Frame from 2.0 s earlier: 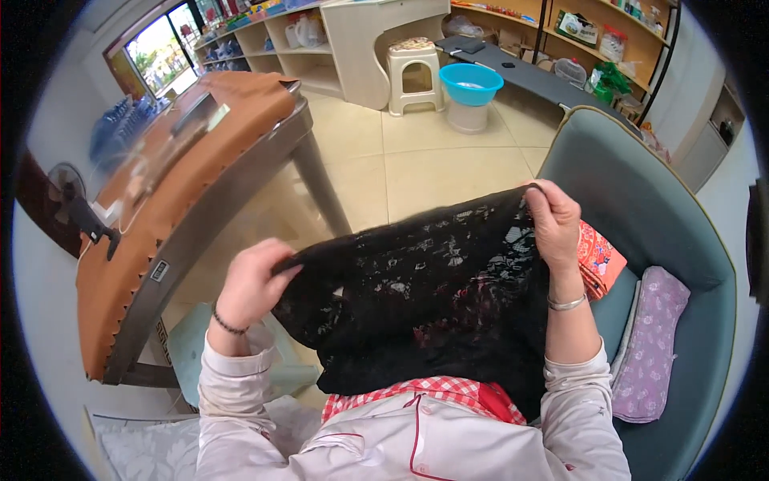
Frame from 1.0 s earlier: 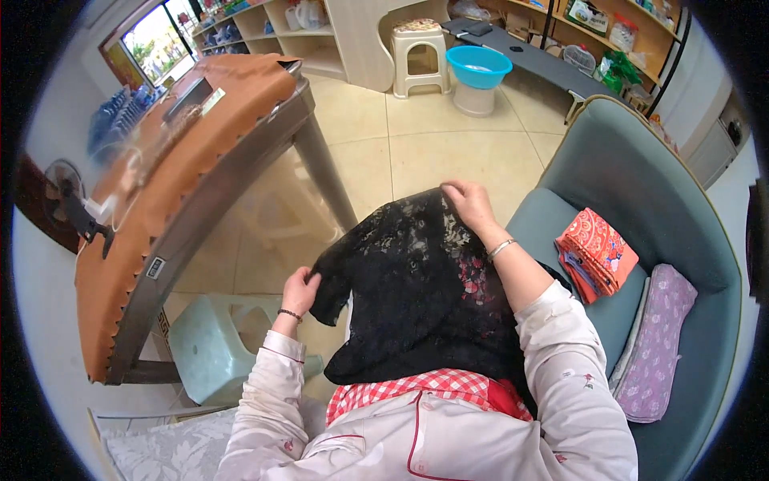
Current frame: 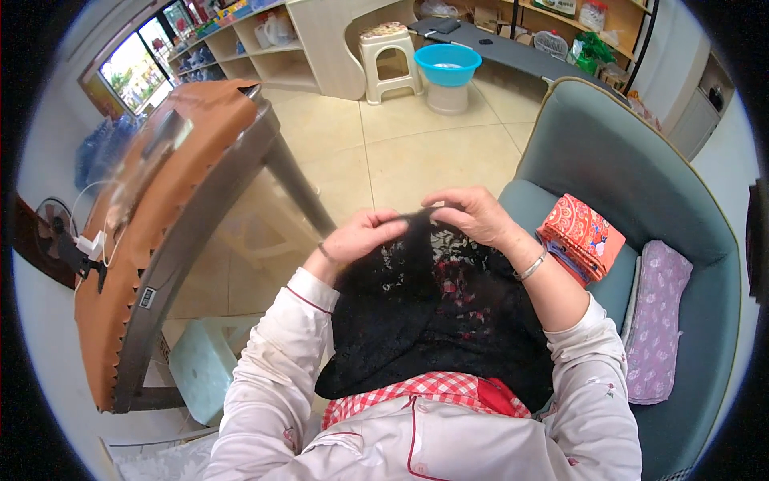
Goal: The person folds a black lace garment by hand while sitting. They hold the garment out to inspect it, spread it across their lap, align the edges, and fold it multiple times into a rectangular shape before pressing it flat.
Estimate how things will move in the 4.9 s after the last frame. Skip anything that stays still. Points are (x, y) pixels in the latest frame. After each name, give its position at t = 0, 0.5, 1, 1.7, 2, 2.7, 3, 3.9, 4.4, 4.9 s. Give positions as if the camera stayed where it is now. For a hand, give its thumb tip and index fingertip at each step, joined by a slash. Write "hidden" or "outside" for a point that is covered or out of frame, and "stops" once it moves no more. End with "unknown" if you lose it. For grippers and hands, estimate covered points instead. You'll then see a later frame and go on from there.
black lace garment: (433, 307) (453, 315) (455, 315) (447, 324) (444, 326) (452, 272) (444, 195) (592, 353) (523, 167) (492, 294)
left hand: (403, 224)/(411, 232) (354, 242)/(354, 236) (338, 246)/(339, 242) (310, 257)/(315, 253) (307, 272)/(310, 268) (258, 196)/(253, 186) (127, 56)/(128, 35) unknown
right hand: (431, 216)/(426, 204) (501, 241)/(501, 236) (530, 264)/(529, 255) (514, 290)/(512, 291) (491, 293)/(490, 275) (583, 168)/(582, 158) unknown

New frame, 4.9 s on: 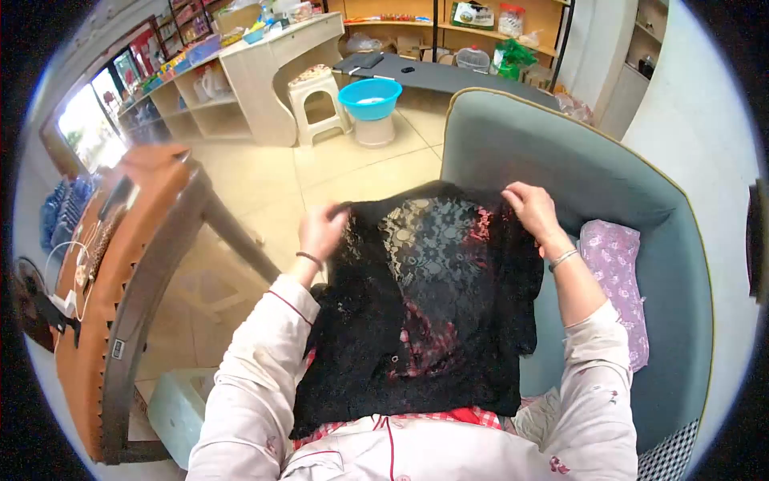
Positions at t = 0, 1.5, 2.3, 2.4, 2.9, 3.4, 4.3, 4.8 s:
black lace garment: (423, 307) (404, 326) (389, 331) (389, 333) (380, 332) (390, 322) stops
left hand: (346, 210)/(346, 205) (323, 298)/(313, 285) (305, 379)/(294, 361) (294, 385)/(290, 376) (310, 421)/(295, 386) (321, 371)/(316, 352) (333, 383)/(324, 361) (329, 370)/(328, 363)
right hand: (506, 193)/(508, 191) (403, 341)/(400, 326) (365, 391)/(352, 382) (372, 382)/(361, 374) (366, 405)/(353, 384) (365, 351)/(365, 342) (359, 375)/(353, 367) (356, 375)/(353, 369)

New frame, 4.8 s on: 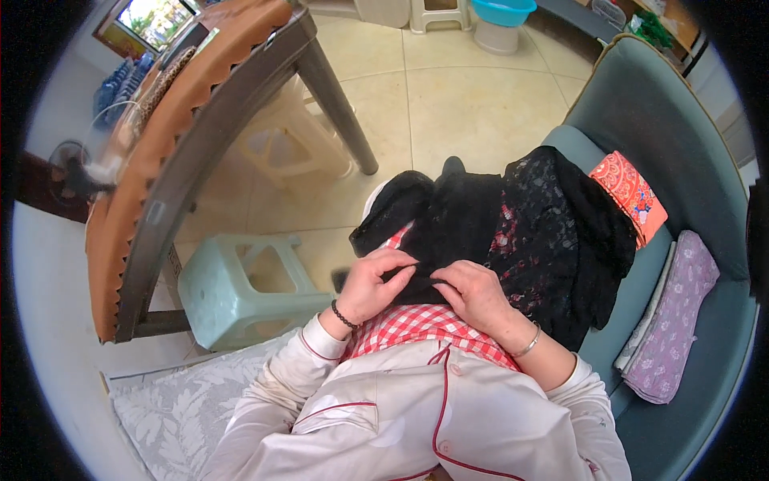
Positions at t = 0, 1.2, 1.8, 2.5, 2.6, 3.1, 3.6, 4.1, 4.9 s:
black lace garment: (495, 240) (477, 245) (494, 255) (493, 251) (495, 254) (500, 260) (480, 305) (505, 282) (471, 263)
left hand: (410, 272)/(412, 263) (287, 309)/(325, 307) (378, 233)/(368, 222) (312, 203)/(311, 194) (332, 230)/(328, 214) (379, 351)/(409, 328) (295, 394)/(307, 378) (429, 451)/(450, 432) (400, 468)/(407, 462)
right hand: (439, 288)/(440, 279) (476, 316)/(477, 309) (451, 364)/(445, 357) (450, 384)/(441, 376) (452, 386)/(442, 378) (457, 397)/(453, 383) (484, 457)/(479, 449) (463, 456)/(449, 444) (449, 197)/(448, 191)

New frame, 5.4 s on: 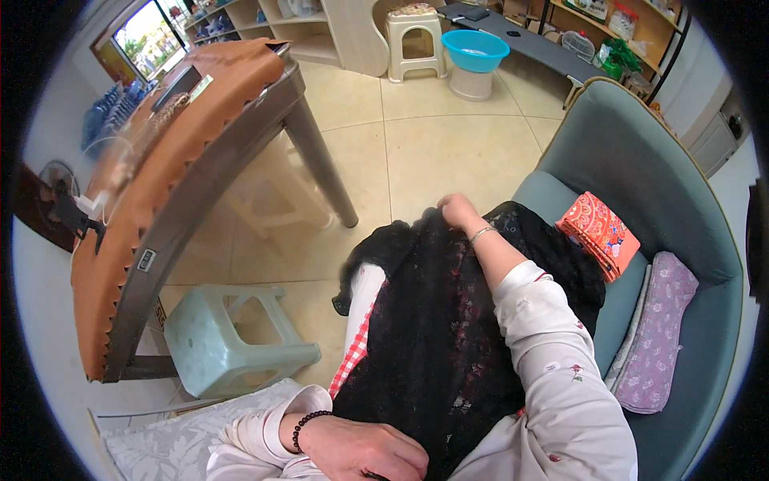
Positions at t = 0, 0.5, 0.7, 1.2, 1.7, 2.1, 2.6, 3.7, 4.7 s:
black lace garment: (454, 319) (454, 320) (458, 322) (485, 317) (508, 330) (489, 329) (502, 334) (509, 335) (507, 343)
left hand: outside outside outside (425, 475)/(440, 467) (402, 477)/(418, 473) (407, 478)/(426, 474) (395, 470)/(416, 465) (398, 469)/(416, 466) (334, 445)/(354, 442)
right hand: (442, 204)/(435, 204) (427, 239)/(431, 230) (444, 227)/(443, 225) (554, 255)/(555, 250) (562, 357)/(557, 361) (588, 391)/(587, 390) (626, 386)/(624, 387) (612, 391)/(612, 385) (526, 419)/(518, 408)

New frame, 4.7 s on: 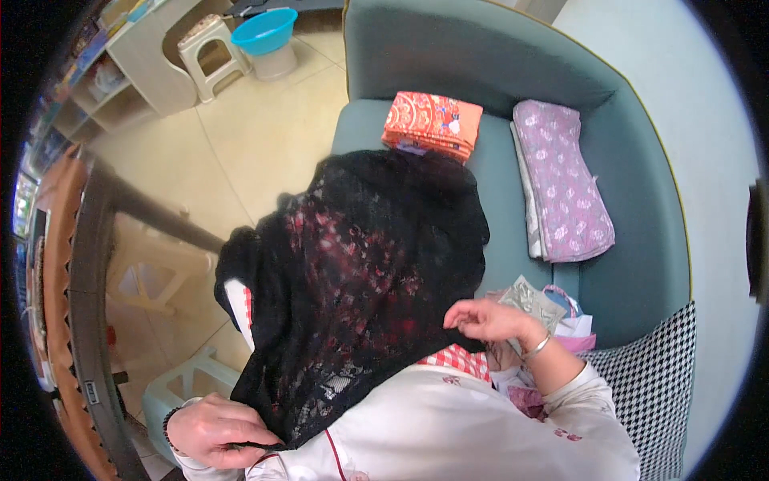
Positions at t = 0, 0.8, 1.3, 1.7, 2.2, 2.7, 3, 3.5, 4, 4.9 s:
black lace garment: (358, 279) (364, 282) (371, 258) (357, 247) (353, 246) (352, 245) (351, 246) (351, 243) (277, 204) (226, 78)
left hand: (263, 454)/(275, 443) (256, 448)/(267, 440) (197, 327)/(202, 320) (210, 335)/(214, 332) (218, 348)/(221, 345) (219, 351)/(222, 348) (220, 350)/(223, 347) (206, 355)/(208, 351) (73, 297)/(75, 276) unknown
right hand: (461, 332)/(446, 326) (506, 263)/(506, 258) (521, 218)/(519, 218) (470, 228)/(469, 219) (433, 246)/(429, 245) (432, 278)/(419, 269) (431, 276)/(418, 268) (462, 255)/(460, 249) (579, 85)/(569, 71) unknown

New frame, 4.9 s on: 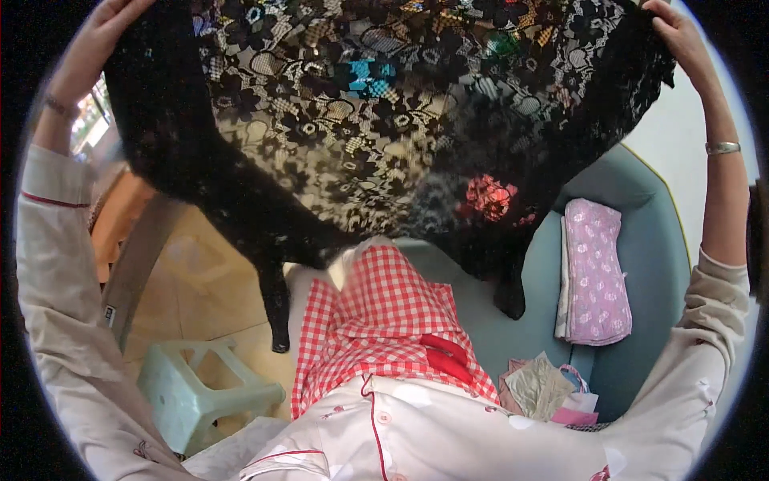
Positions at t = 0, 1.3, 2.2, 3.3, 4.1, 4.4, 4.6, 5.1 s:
black lace garment: (384, 126) (404, 305) (409, 301) (419, 309) (412, 306) (413, 303) (411, 297) (402, 295)
left hand: (138, 10)/outside (338, 390)/(343, 388) (326, 379)/(330, 372) (318, 397)/(321, 378) (314, 397)/(318, 383) (307, 374)/(310, 363) (326, 366)/(340, 359) (277, 379)/(296, 372)
right hand: (653, 19)/(644, 12) (541, 365)/(535, 363) (529, 396)/(518, 395) (537, 373)/(537, 369) (517, 387)/(517, 381) (548, 351)/(545, 345) (561, 312)/(556, 300) (600, 293)/(599, 280)

